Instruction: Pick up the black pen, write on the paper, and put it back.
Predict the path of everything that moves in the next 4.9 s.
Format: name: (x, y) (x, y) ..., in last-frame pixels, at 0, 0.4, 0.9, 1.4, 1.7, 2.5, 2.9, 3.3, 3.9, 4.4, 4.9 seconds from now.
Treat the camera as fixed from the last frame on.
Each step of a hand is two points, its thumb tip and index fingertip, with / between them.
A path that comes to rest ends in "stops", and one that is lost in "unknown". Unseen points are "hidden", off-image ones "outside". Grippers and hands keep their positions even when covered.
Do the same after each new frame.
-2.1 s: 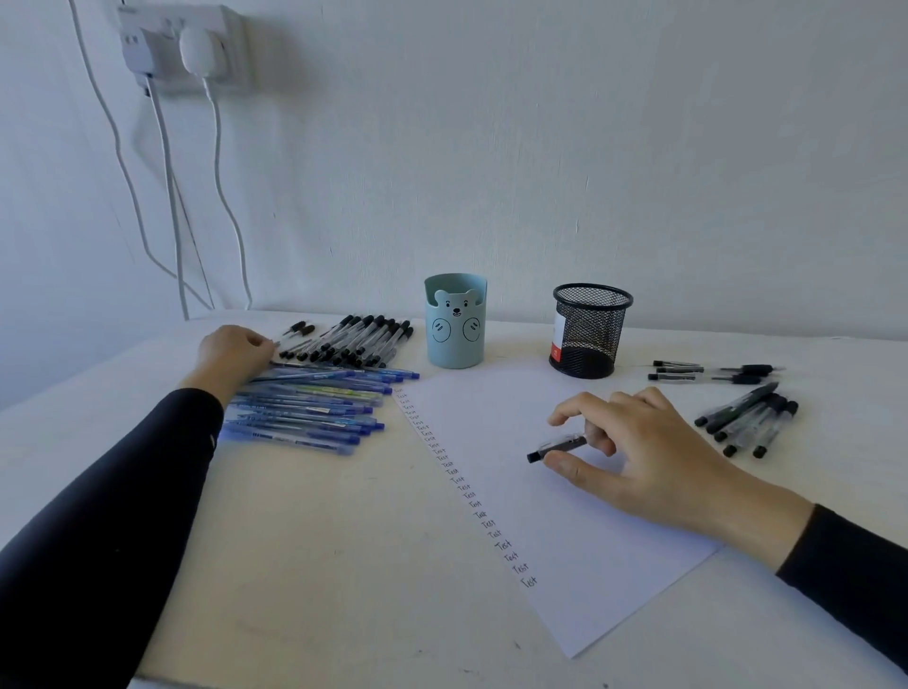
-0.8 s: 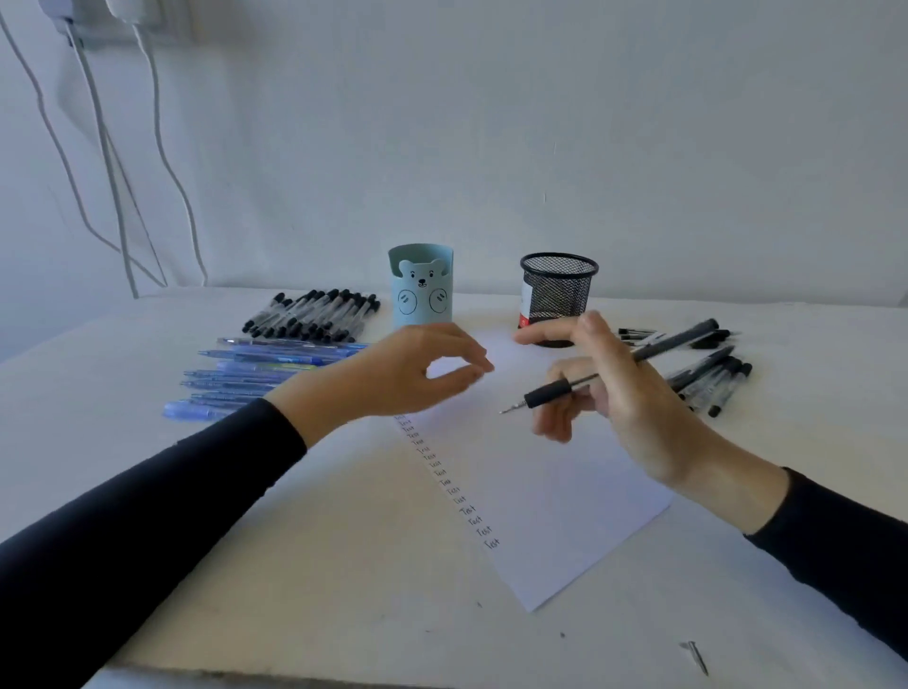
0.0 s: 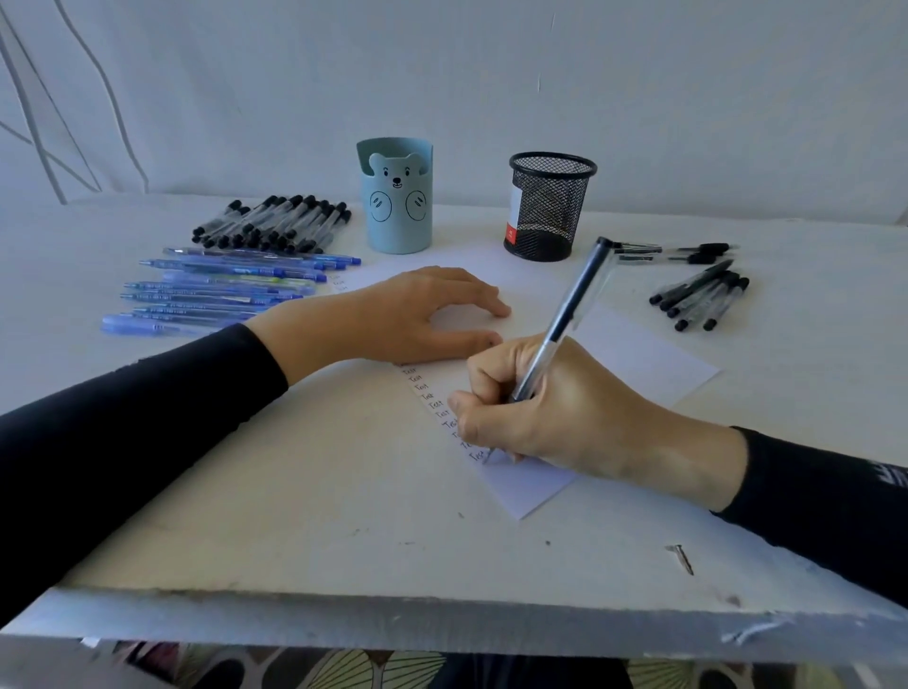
black pen with clear barrel: (548, 349) (549, 351) (545, 352) (546, 346) (546, 345) (510, 332) (526, 337) (524, 326) (255, 156) (214, 214) (212, 218)
black pen with clear barrel: (670, 259) (670, 259) (670, 259) (670, 259) (670, 259) (670, 259) (670, 259) (643, 259) (558, 271) (551, 308) (586, 276)
left hand: (498, 339)/(511, 315) (501, 340)/(511, 314) (498, 338)/(510, 314) (499, 338)/(509, 315) (497, 338)/(511, 315) (437, 296)/(453, 283) (443, 294)/(456, 284) (496, 336)/(509, 319) (246, 165)/(249, 172) (218, 205)/(210, 228) (423, 253)/(426, 261)
right hand: (447, 406)/(519, 421) (447, 408)/(514, 427) (452, 412)/(522, 428) (460, 408)/(526, 419) (459, 407)/(526, 422) (505, 341)/(472, 318) (529, 301)/(503, 274) (649, 265)/(624, 249) (546, 275)/(530, 282) (499, 353)/(516, 298) (541, 237)/(474, 258)

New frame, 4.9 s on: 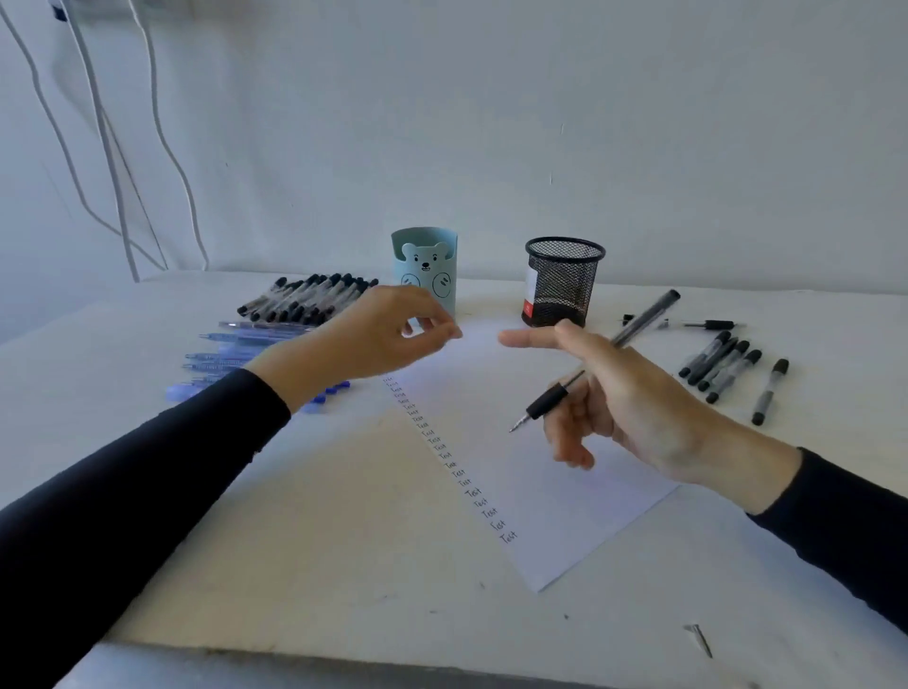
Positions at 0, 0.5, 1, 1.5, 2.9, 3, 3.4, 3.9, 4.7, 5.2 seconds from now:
black pen with clear barrel: (596, 361) (578, 429) (573, 437) (574, 431) (568, 388) (552, 333) (532, 410) (554, 418) (482, 270) (296, 274)
black pen with clear barrel: (684, 325) (684, 325) (684, 325) (684, 325) (684, 325) (684, 325) (684, 325) (684, 325) (633, 316) (584, 368)
left hand: (450, 332)/(452, 339) (509, 415)/(522, 384) (510, 418)/(524, 387) (511, 417)/(523, 387) (507, 393)/(512, 381) (488, 375)/(491, 364) (459, 364)/(467, 352) (464, 364)/(471, 359) (456, 298)/(462, 285) (291, 281)/(287, 295)
right hand: (554, 326)/(496, 342) (477, 487)/(549, 502) (477, 501)/(544, 510) (485, 508)/(548, 504) (537, 352)/(506, 354) (549, 345)/(520, 333) (530, 412)/(503, 396) (577, 348)/(552, 347) (612, 322)/(609, 316) (535, 386)/(563, 360)

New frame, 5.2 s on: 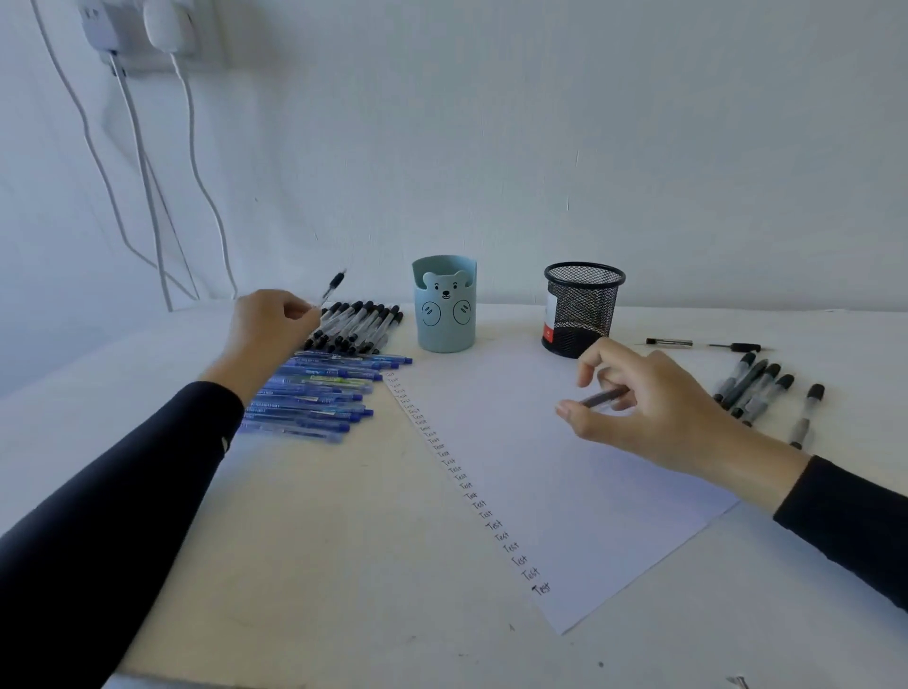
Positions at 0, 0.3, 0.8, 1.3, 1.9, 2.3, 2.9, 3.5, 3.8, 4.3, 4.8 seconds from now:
black pen with clear barrel: (319, 303) (299, 318) (293, 322) (287, 327) stops
black pen with clear barrel: (607, 396) (594, 434) (631, 416) (605, 482) (598, 491) (598, 494) (598, 494) (615, 479) (556, 374) (549, 413) (562, 425)
black pen with clear barrel: (705, 344) (705, 344) (705, 344) (705, 344) (705, 344) (705, 344) (705, 344) (705, 344) (705, 344) (705, 344) (682, 343)
left hand: (314, 309)/(311, 322) (312, 312)/(301, 335) (349, 291)/(350, 297) (505, 414)/(507, 389) (504, 415)/(506, 389) (505, 414)/(507, 389) (505, 412)/(507, 388) (504, 413)/(506, 388) (503, 413)/(505, 393) (473, 385)/(480, 384) (527, 422)/(531, 407)
right hand: (557, 414)/(585, 387) (542, 420)/(525, 389) (533, 419)/(539, 439) (508, 523)/(584, 543) (505, 545)/(577, 558) (506, 547)/(578, 558) (512, 548)/(587, 553) (515, 486)/(575, 539) (531, 342)/(516, 342) (539, 415)/(526, 409) (675, 351)/(655, 338)

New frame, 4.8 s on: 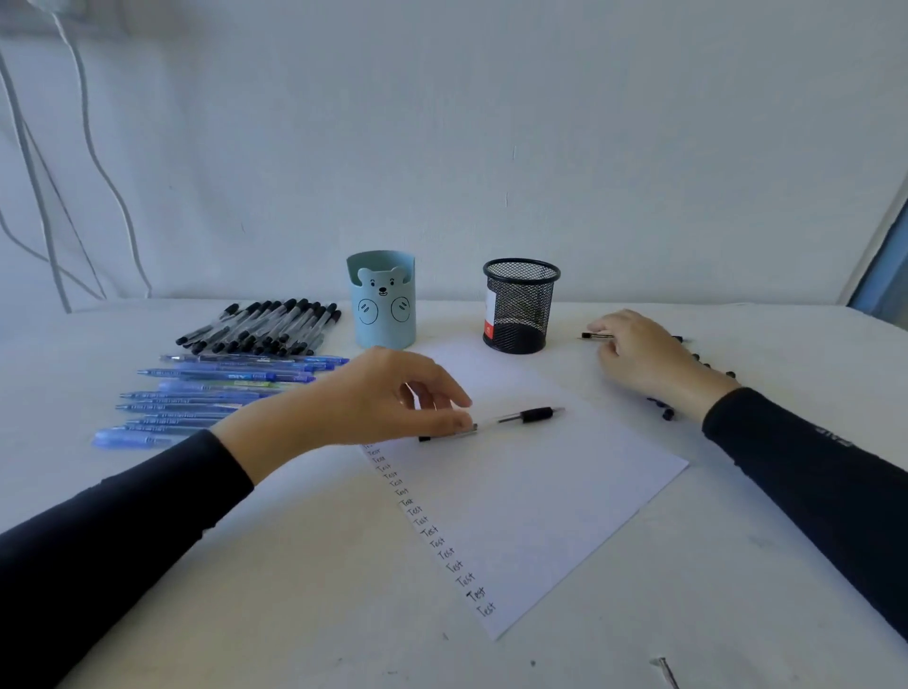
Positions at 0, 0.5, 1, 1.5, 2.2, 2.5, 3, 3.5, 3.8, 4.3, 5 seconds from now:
black pen with clear barrel: (492, 423) (471, 362) (246, 291) (232, 317) (240, 320) stops
black pen with clear barrel: (613, 337) (605, 351) (500, 377) (512, 374) (558, 480) (546, 493) (547, 496) (543, 495) (544, 492) (546, 488) (493, 411)
left hand: (464, 420)/(469, 404) (427, 375)/(443, 353) (237, 302)/(237, 298) (232, 310)/(227, 328) (455, 429)/(464, 398) (454, 433)/(463, 402) (454, 435)/(463, 403) (455, 434)/(463, 404) (454, 433)/(463, 402) (455, 435)/(463, 403) (418, 375)/(424, 376)
right hand: (608, 344)/(590, 332) (612, 340)/(602, 341) (463, 398)/(484, 384) (470, 370)/(460, 365) (443, 535)/(526, 559) (450, 550)/(522, 568) (450, 554)/(522, 576) (456, 565)/(520, 578) (461, 557)/(527, 573) (461, 552)/(534, 561) (493, 416)/(461, 388)

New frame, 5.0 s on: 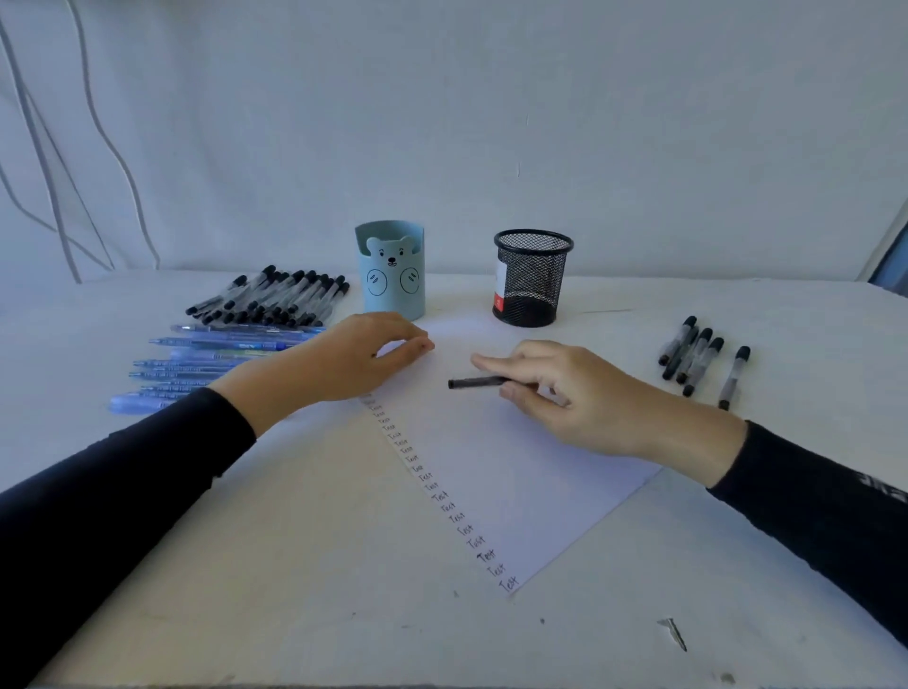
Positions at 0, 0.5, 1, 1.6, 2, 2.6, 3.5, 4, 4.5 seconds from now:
black pen with clear barrel: (504, 381) (497, 410) (517, 405) (287, 238) (238, 288) hidden hidden hidden hidden
black pen with clear barrel: (677, 341) (677, 341) (648, 338) (615, 335) (594, 333) (537, 307) (507, 327) (546, 268) (462, 282)
white sheet of paper: (502, 432) (502, 432) (502, 432) (502, 432) (502, 432) (502, 432) (563, 447) (631, 491) (604, 486)
left hand: (428, 345)/(433, 347) (450, 360)/(454, 361) (484, 414)/(504, 399) (282, 237)/(283, 237) (233, 279)/(226, 302) (360, 286)/(363, 294) (482, 407)/(460, 351) (508, 416)/(499, 363) (385, 364)/(379, 318)
right hand: (504, 387)/(471, 358) (499, 395)/(467, 370) (628, 344)/(641, 322) (587, 330)/(570, 331) (625, 345)/(581, 347) (540, 311)/(526, 309) (506, 335)/(486, 326) (530, 236)/(526, 256) (436, 278)/(412, 303)

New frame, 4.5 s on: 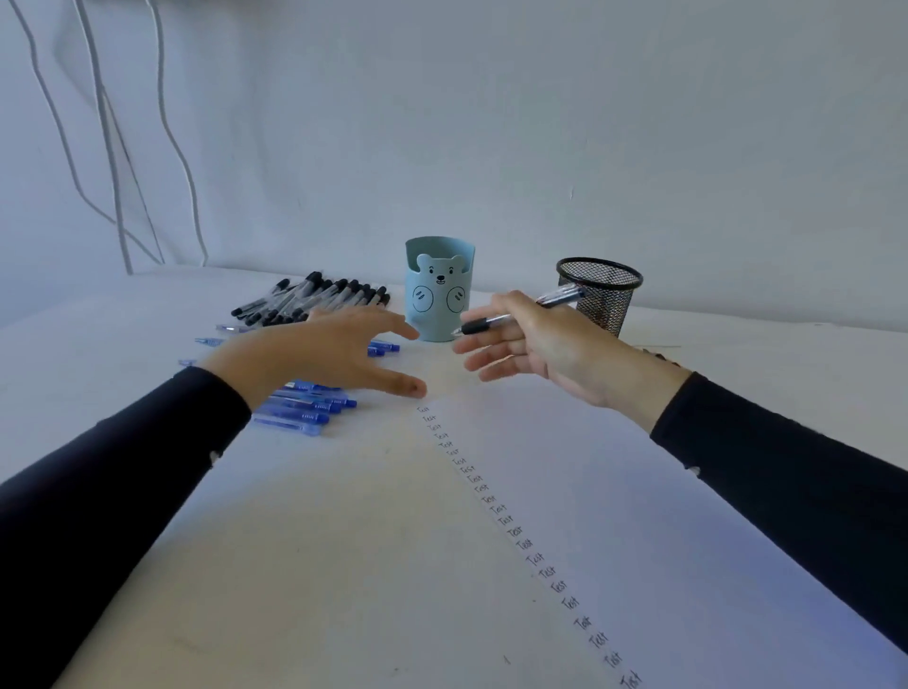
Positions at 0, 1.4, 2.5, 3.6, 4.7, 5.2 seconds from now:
black pen with clear barrel: (519, 311) (457, 333) (463, 331) (509, 392) (417, 230) (260, 295)
dark green pen: hidden (667, 388) (667, 388) (667, 388) (643, 358) (491, 363)
white sheet of paper: (653, 540) (635, 522) stops
left hand: (430, 388)/(422, 337) (422, 400)/(421, 345) (422, 399)/(421, 346) (421, 403)/(422, 348) (388, 263)/(394, 247) (259, 297)/(255, 319)
right hand: (488, 303)/(460, 325) (418, 371)/(449, 382) (426, 366)/(453, 378) (503, 392)/(486, 380) (674, 370)/(669, 376) (527, 373)/(503, 345)

